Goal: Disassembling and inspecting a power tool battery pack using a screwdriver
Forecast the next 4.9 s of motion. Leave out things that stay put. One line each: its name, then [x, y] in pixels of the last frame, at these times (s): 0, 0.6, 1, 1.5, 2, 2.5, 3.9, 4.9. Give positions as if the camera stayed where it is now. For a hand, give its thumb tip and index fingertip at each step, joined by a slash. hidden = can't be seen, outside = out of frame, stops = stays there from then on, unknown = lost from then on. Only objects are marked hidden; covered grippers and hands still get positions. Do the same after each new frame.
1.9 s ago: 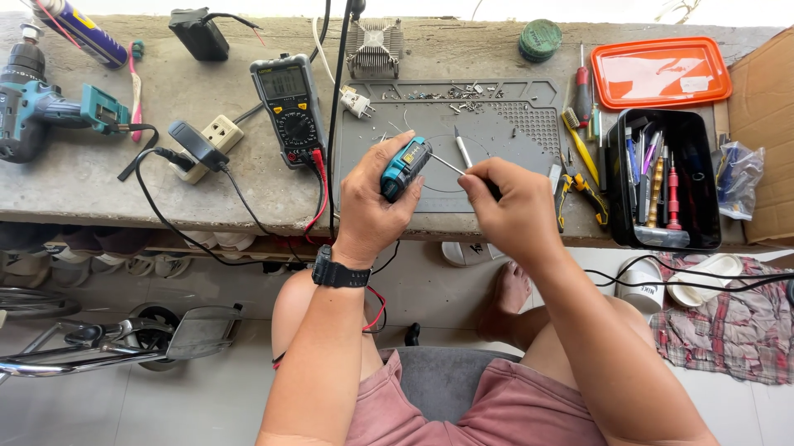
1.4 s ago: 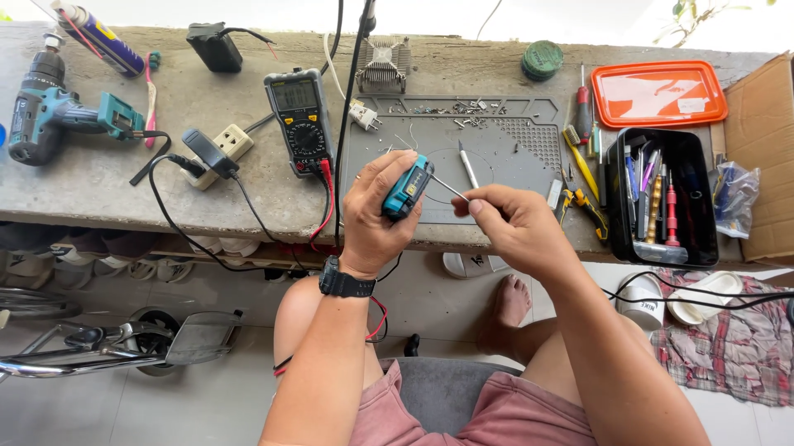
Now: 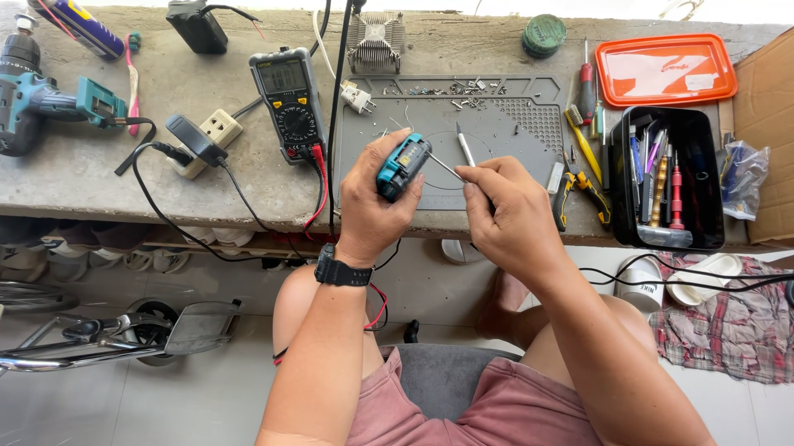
black and teal battery pack: [402, 166] [402, 168] [406, 169] [391, 162] [398, 148] [398, 145] [404, 142] [411, 143]
black-handled screwdriver: [468, 182] [469, 184] [471, 187] [477, 183] [465, 215] [461, 220] [464, 211] [445, 199]
left hand: [418, 173]/[407, 134] [419, 174]/[405, 136] [423, 176]/[410, 138] [402, 151]/[382, 123] [407, 133]/[400, 124] [417, 143]/[397, 125] [418, 138]/[405, 126] [402, 136]/[394, 122]
right hand: [470, 181]/[456, 171] [472, 181]/[464, 172] [467, 188]/[460, 184] [469, 182]/[466, 173] [462, 213]/[454, 207] [467, 217]/[452, 224] [459, 209]/[479, 220] [438, 182]/[443, 187]

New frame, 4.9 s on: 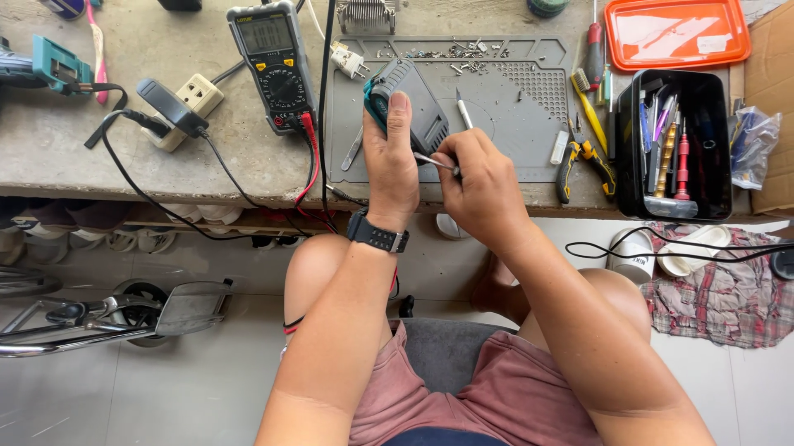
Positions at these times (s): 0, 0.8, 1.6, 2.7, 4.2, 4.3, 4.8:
black and teal battery pack: [408, 108] [405, 105] [405, 105] [404, 117] [390, 105] [391, 103] [402, 106]
black-handled screwdriver: [447, 167] [439, 177] [439, 174] [550, 89] [463, 160] [454, 159] [466, 157]
left hand: [399, 101]/[390, 85] [394, 92]/[399, 99] [381, 87]/[392, 89] [396, 95]/[411, 91] [420, 125]/[383, 70] [418, 122]/[382, 68] [427, 123]/[393, 70]
right hand: [439, 149]/[444, 155] [436, 148]/[435, 148] [429, 146]/[429, 146] [539, 90]/[549, 86] [462, 165]/[444, 162] [463, 166]/[448, 146] [471, 159]/[469, 161]

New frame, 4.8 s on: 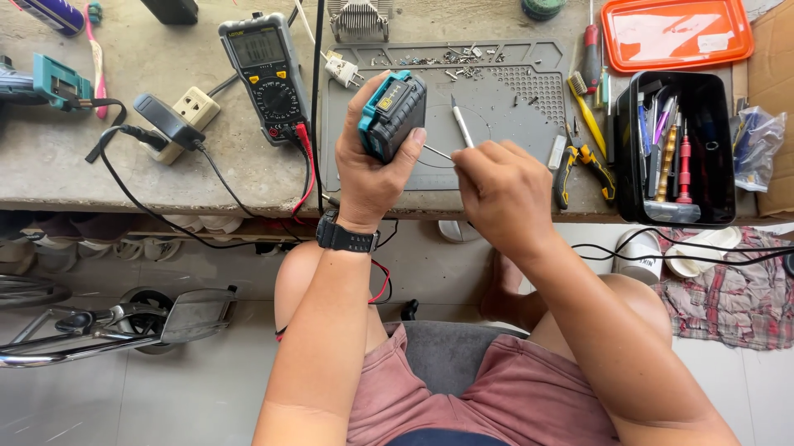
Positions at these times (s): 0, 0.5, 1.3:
black and teal battery pack: [393, 115] [380, 112] [376, 119]
left hand: [419, 131]/[383, 80] [409, 128]/[370, 80] [396, 110]/[370, 95]
right hand: [465, 166]/[463, 168] [471, 162]/[442, 160] [441, 145]/[443, 144]

